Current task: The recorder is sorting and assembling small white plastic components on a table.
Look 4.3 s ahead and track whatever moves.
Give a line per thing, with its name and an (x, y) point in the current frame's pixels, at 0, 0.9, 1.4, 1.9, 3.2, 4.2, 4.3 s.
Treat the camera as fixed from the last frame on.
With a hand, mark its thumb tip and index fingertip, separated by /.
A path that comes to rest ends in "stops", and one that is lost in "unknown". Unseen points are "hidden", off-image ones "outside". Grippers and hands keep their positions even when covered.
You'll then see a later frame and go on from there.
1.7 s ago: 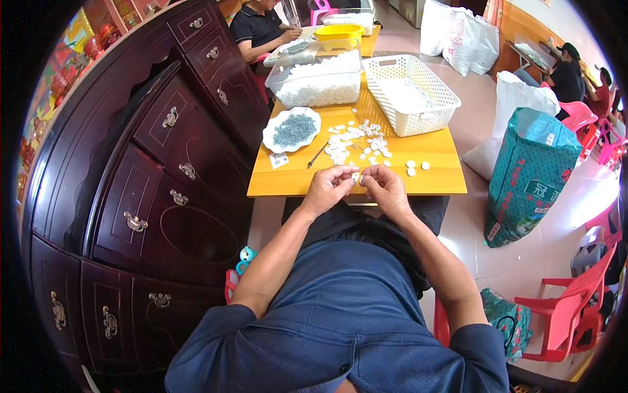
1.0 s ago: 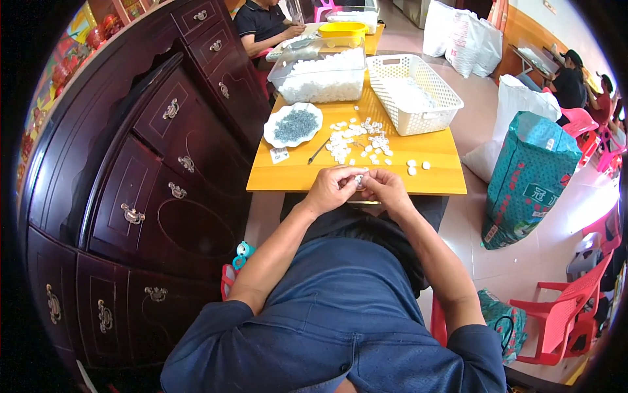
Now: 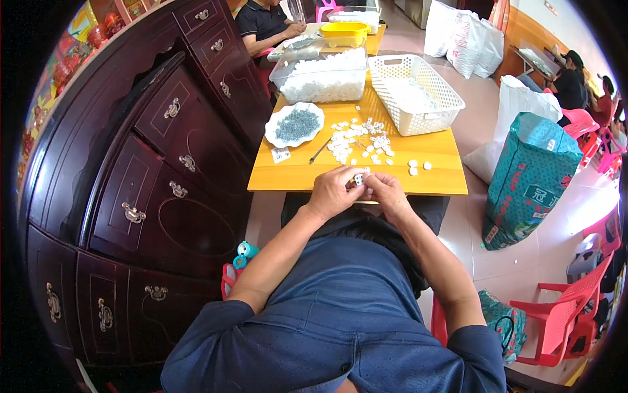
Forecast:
left hand: (361, 185)/(363, 171) (360, 184)/(362, 173) (359, 184)/(361, 175) (360, 184)/(361, 175) (378, 146)/(376, 148) (354, 147)/(356, 145) (353, 148)/(355, 146)
right hand: (365, 174)/(359, 183) (364, 175)/(359, 186) (364, 176)/(358, 186) (364, 177)/(359, 186) (429, 166)/(432, 169) (385, 172)/(388, 170) (388, 172)/(389, 170)

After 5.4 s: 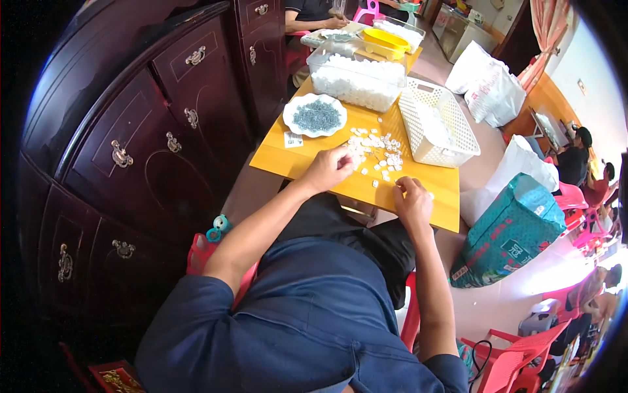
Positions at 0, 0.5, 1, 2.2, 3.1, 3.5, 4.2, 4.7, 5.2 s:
small white plastic base: hidden hidden hidden (376, 194) (373, 195) (372, 196) (399, 189) (417, 185) (390, 190)
small white plastic cap: hidden hidden hidden (399, 190) (399, 190) (399, 190) (399, 191) (397, 191) (370, 182)
left hand: (353, 165)/(348, 165) (354, 178)/(355, 175) (356, 177)/(355, 177) (371, 189)/(373, 191) (371, 190)/(370, 193) (369, 192)/(370, 194) (392, 189)/(395, 183) (393, 191)/(391, 188) (367, 187)/(370, 179)
right hand: (400, 186)/(402, 184) (387, 178)/(390, 178) (386, 176)/(391, 177) (379, 195)/(378, 194) (374, 196)/(375, 195) (373, 197)/(373, 197) unknown

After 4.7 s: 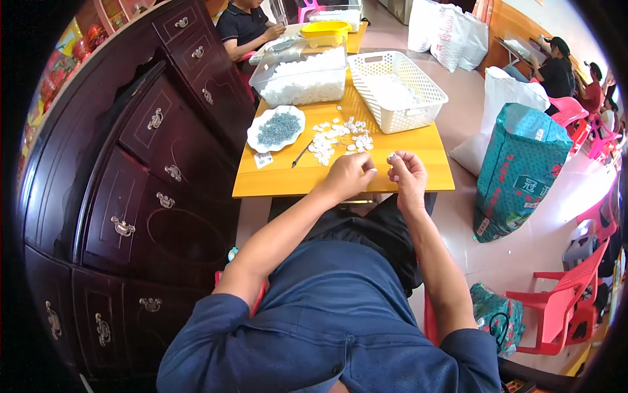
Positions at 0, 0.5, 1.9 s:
small white plastic base: (391, 156) (366, 171) (362, 173)
small white plastic cap: (373, 170) (339, 172) (338, 171)
left hand: (372, 171)/(368, 169) (341, 177)/(343, 169) (338, 173)/(341, 171)
right hand: (393, 156)/(395, 155) (367, 171)/(368, 169) (364, 173)/(364, 171)

